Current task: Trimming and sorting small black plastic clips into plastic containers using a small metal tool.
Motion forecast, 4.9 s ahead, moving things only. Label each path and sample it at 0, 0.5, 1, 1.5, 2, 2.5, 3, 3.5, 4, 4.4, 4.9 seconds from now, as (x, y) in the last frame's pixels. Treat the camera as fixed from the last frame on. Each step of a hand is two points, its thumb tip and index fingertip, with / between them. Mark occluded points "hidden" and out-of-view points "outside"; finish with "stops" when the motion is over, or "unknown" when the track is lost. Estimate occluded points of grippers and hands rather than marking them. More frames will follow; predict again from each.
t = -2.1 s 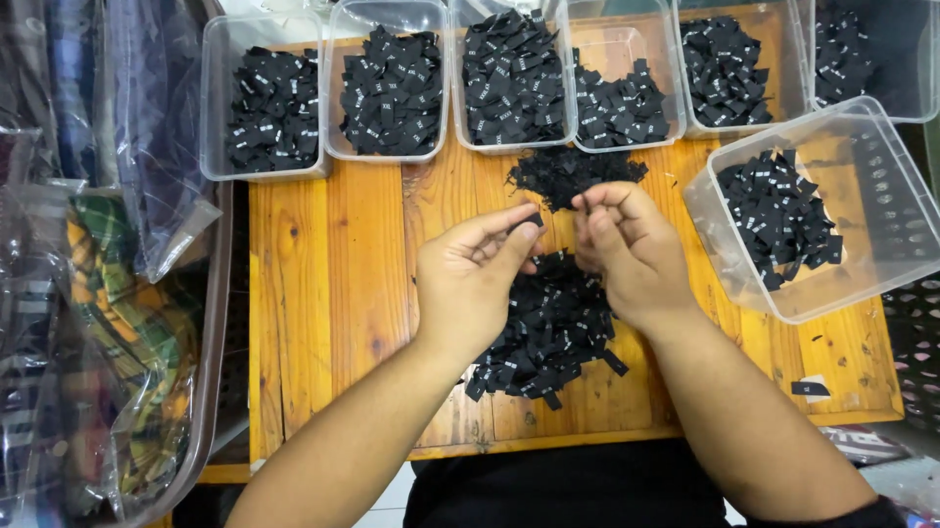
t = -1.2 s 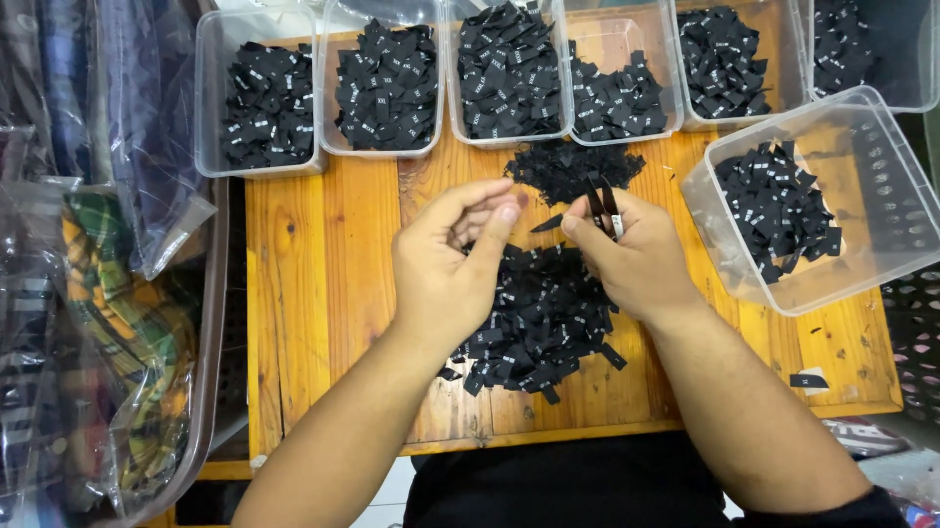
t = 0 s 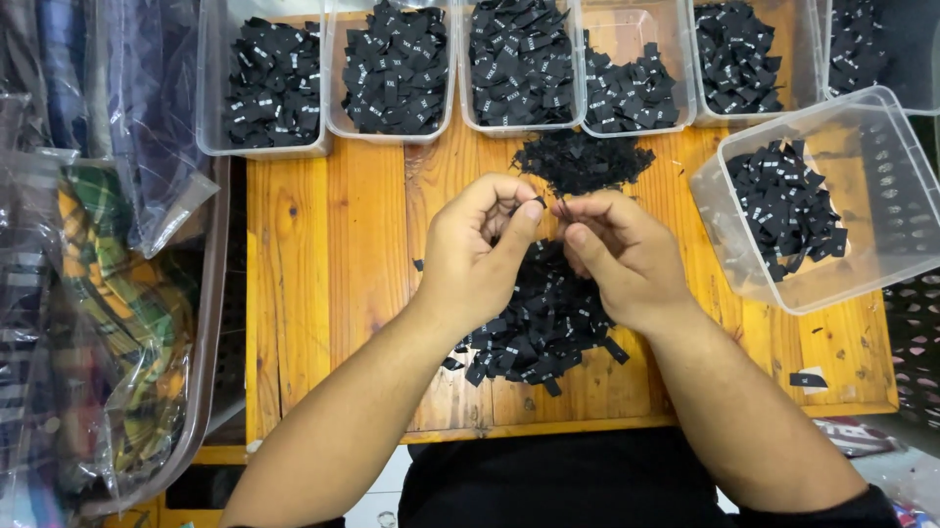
small black label: (539, 202) (550, 215) (556, 219) (558, 218) (556, 217) (555, 212) (549, 199) (545, 197) (548, 201) (544, 205) (545, 211)
left hand: (530, 204)/(537, 205) (541, 215)/(547, 212) (546, 219)/(552, 219) (548, 219)/(553, 219) (546, 216)/(551, 215) (547, 211)/(550, 208) (544, 199)/(546, 195) (538, 201)/(543, 194) (540, 205)/(543, 194) (537, 207)/(544, 202) (532, 214)/(544, 211)
right hand: (578, 226)/(566, 207) (569, 242)/(573, 218) (568, 243)/(571, 225) (567, 242)/(573, 224) (569, 235)/(574, 220) (565, 228)/(569, 214) (563, 214)/(563, 206) (577, 216)/(577, 199) (568, 223)/(571, 200) (569, 228)/(570, 208) (566, 234)/(568, 219)

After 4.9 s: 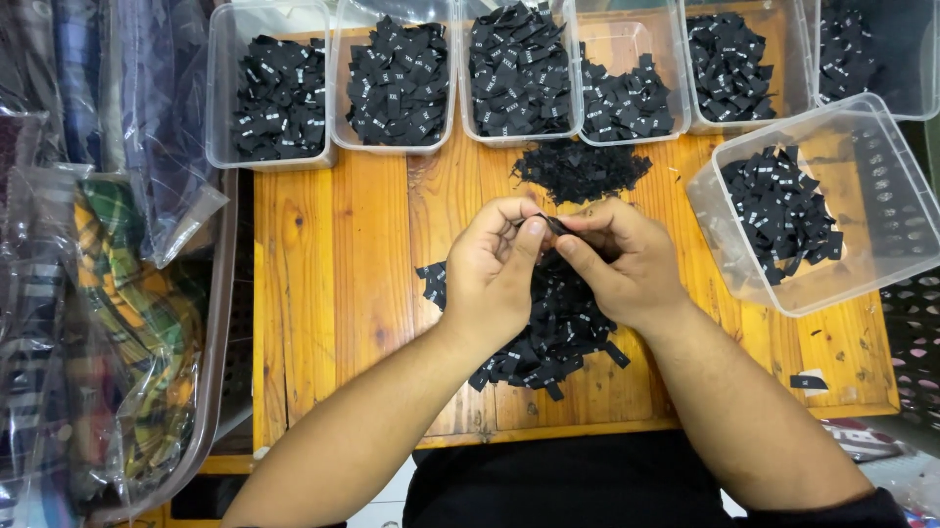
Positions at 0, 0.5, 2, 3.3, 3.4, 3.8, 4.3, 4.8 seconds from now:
small metal thread snips: (566, 230) (565, 231) (564, 225) (755, 224) (838, 249) (877, 245) (726, 271) (621, 255)
small black label: (545, 219) (549, 222) (554, 220) (669, 231) (740, 229) hidden hidden hidden
left hand: (532, 221)/(544, 218) (532, 223)/(543, 219) (540, 224)/(547, 215) (476, 187)/(482, 165) (463, 185)/(469, 164) (500, 266)/(515, 248) (540, 262)/(552, 252) (552, 260)/(557, 252)
right hand: (566, 240)/(568, 226) (564, 241)/(567, 228) (567, 235)/(568, 222) (696, 233)/(742, 166) (768, 231)/(837, 169) (837, 237)/(923, 175) (684, 273)/(719, 244) (615, 273)/(605, 203)

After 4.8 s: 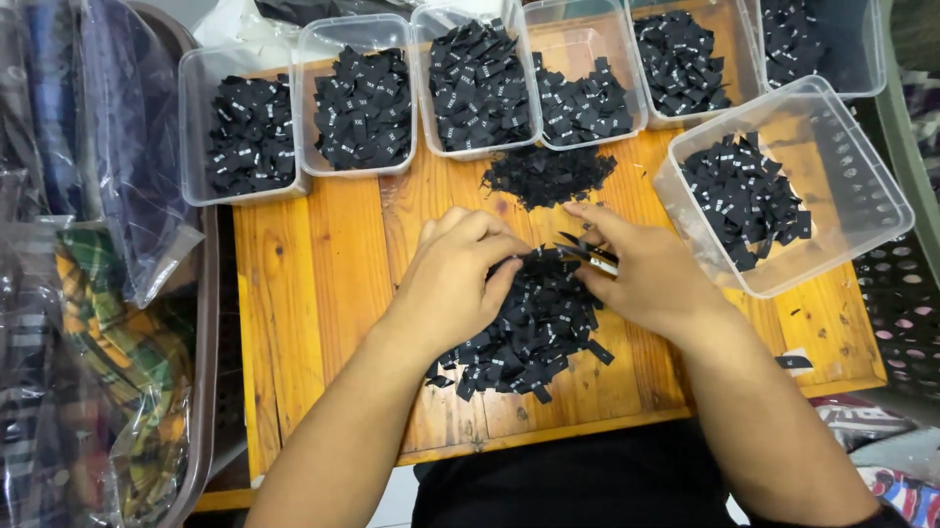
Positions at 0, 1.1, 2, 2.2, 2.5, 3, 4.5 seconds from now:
small metal thread snips: (590, 255) (594, 234) (608, 192) (603, 185) (601, 191) (611, 184) (567, 214)
small black label: hidden hidden (571, 218) (561, 211) (545, 204) hidden (533, 204)
left hand: (520, 267)/(524, 258) (565, 288)/(559, 276) (537, 248)/(544, 227) (562, 223)/(554, 206) (545, 210)/(539, 201) (513, 203)/(540, 173) (526, 217)/(532, 202)
right hand: (587, 273)/(569, 206) (569, 265)/(566, 202) (578, 224)/(580, 177) (568, 216)/(577, 174) (571, 213)/(581, 165) (571, 184)/(596, 136) (578, 221)/(568, 207)

